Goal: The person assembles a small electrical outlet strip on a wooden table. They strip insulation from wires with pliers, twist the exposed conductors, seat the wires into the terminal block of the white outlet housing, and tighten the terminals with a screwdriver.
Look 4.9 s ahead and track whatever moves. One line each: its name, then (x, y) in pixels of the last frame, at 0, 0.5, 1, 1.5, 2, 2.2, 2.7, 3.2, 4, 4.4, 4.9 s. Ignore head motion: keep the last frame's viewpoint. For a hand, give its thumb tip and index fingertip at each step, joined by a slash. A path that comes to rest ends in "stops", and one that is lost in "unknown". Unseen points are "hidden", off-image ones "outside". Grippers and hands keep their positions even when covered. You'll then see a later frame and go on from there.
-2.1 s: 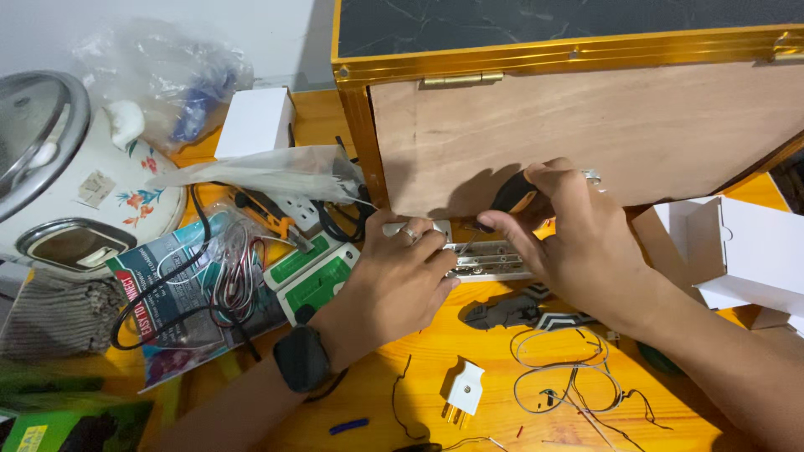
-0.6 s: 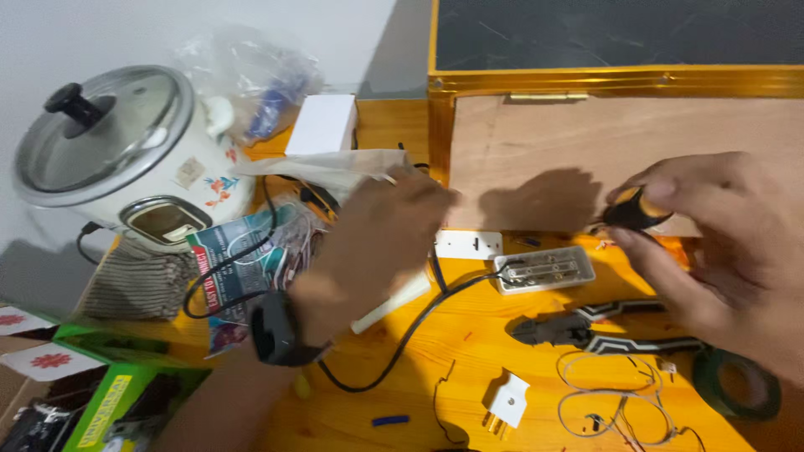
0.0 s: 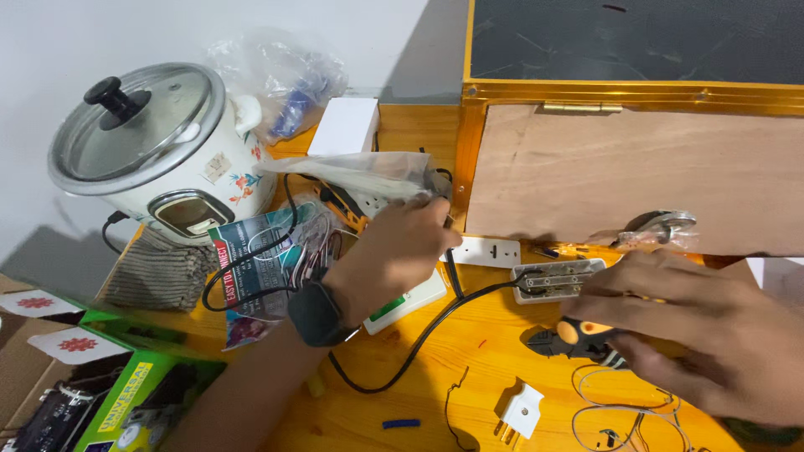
black and orange screwdriver: (584, 331) (622, 322) (633, 306) stops
black and grey cutting pliers: (575, 347) (575, 347) (575, 347) (617, 353) (652, 344) (682, 297) (684, 272) (656, 285) (660, 275) (704, 276) (697, 290)
black two-core power cable: (408, 359) (418, 363) (447, 361) (488, 370) (460, 356) (452, 354) (452, 359) (451, 360) (447, 358) (457, 355) (477, 356)
left hand: (428, 247)/(445, 249) (443, 251)/(452, 250) (463, 195)/(476, 140) (537, 191)/(552, 98) (561, 223)/(577, 201) (559, 232)/(567, 215) (570, 232)/(568, 218) (576, 239)/(575, 231) (542, 207)/(541, 211) (458, 148)/(473, 158) (394, 118)/(410, 121)
right hand: (628, 348)/(579, 315) (635, 341)/(605, 321) (661, 328)/(618, 292) (665, 384)/(656, 354) (684, 371)/(652, 341) (698, 331)/(660, 315) (648, 324)/(642, 289) (635, 343)/(621, 314) (650, 335)/(642, 333) (710, 333)/(724, 333) (697, 348)/(714, 353)

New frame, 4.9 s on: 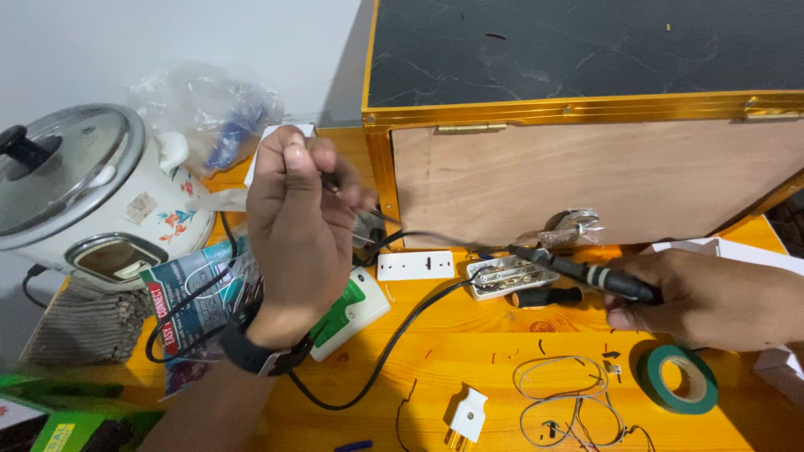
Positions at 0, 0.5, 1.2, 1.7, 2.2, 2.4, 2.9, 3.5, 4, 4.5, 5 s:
black and grey cutting pliers: (587, 274) (580, 255) (547, 258) (535, 268) (528, 273) (529, 276) (530, 275) (533, 271) (533, 279) (537, 287) (561, 240)
black two-core power cable: (379, 364) (380, 364) (492, 317) (499, 320) (500, 322) (502, 325) (506, 327) (507, 335) (499, 286) (495, 297) (459, 215)
left hand: (294, 149)/(311, 150) (450, 229)/(482, 230) (490, 275)/(481, 255) (502, 289)/(489, 268) (502, 292)/(497, 268) (504, 295)/(497, 268) (504, 298)/(500, 266) (510, 286)/(500, 265) (515, 305)/(499, 288) (517, 317)/(472, 313) (499, 247)/(455, 252)
right hand: (608, 324)/(624, 326) (586, 313)/(589, 308) (593, 323)/(543, 238) (567, 321)/(538, 238) (551, 330)/(523, 247) (553, 335)/(526, 256) (557, 334)/(523, 256) (539, 318)/(517, 253) (560, 357)/(547, 339) (566, 367)/(542, 342) (569, 311)/(543, 274)

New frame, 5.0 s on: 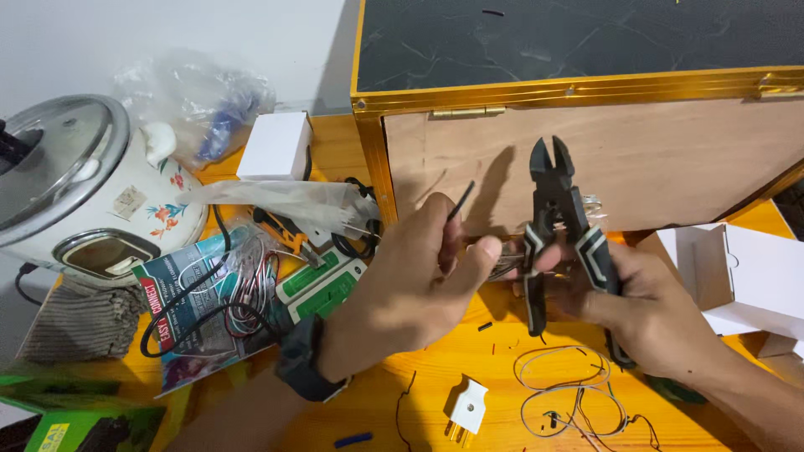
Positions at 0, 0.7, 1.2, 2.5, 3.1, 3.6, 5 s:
black and grey cutting pliers: (563, 232) (544, 247) (539, 250) (527, 275) (550, 261) (536, 310) (521, 332)
black two-core power cable: (457, 208) (462, 245) (464, 243) (489, 276) (474, 274) (365, 351) (365, 352)
left hand: (499, 241)/(453, 247) (489, 268)/(490, 249) (489, 264)/(483, 246) (503, 300)/(474, 287) (496, 281)/(454, 289) (453, 222)/(457, 238) (463, 237)/(452, 222)
right hand: (572, 305)/(545, 268) (573, 319)/(555, 208) (573, 327)/(557, 214) (552, 350)/(528, 241) (574, 341)/(525, 261) (568, 350)/(511, 289) (556, 366)/(523, 315)

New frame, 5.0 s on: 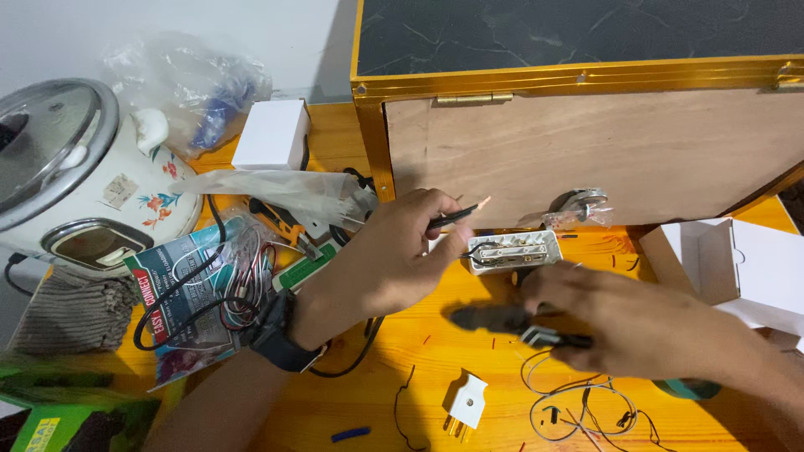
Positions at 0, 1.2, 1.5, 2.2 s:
black and grey cutting pliers: (525, 326) (499, 336) (513, 347) (513, 347)
black two-core power cable: (366, 348) (372, 369) stops
white outlet housing with metal terminals: (513, 251) (499, 276) (501, 283) (507, 285)
left hand: (468, 229)/(456, 213) (444, 270)/(455, 255) (448, 271)/(464, 247) (444, 270)/(464, 248)
right hand: (561, 361)/(528, 309) (501, 360)/(489, 309) (514, 326)/(508, 275) (550, 287)/(514, 252)

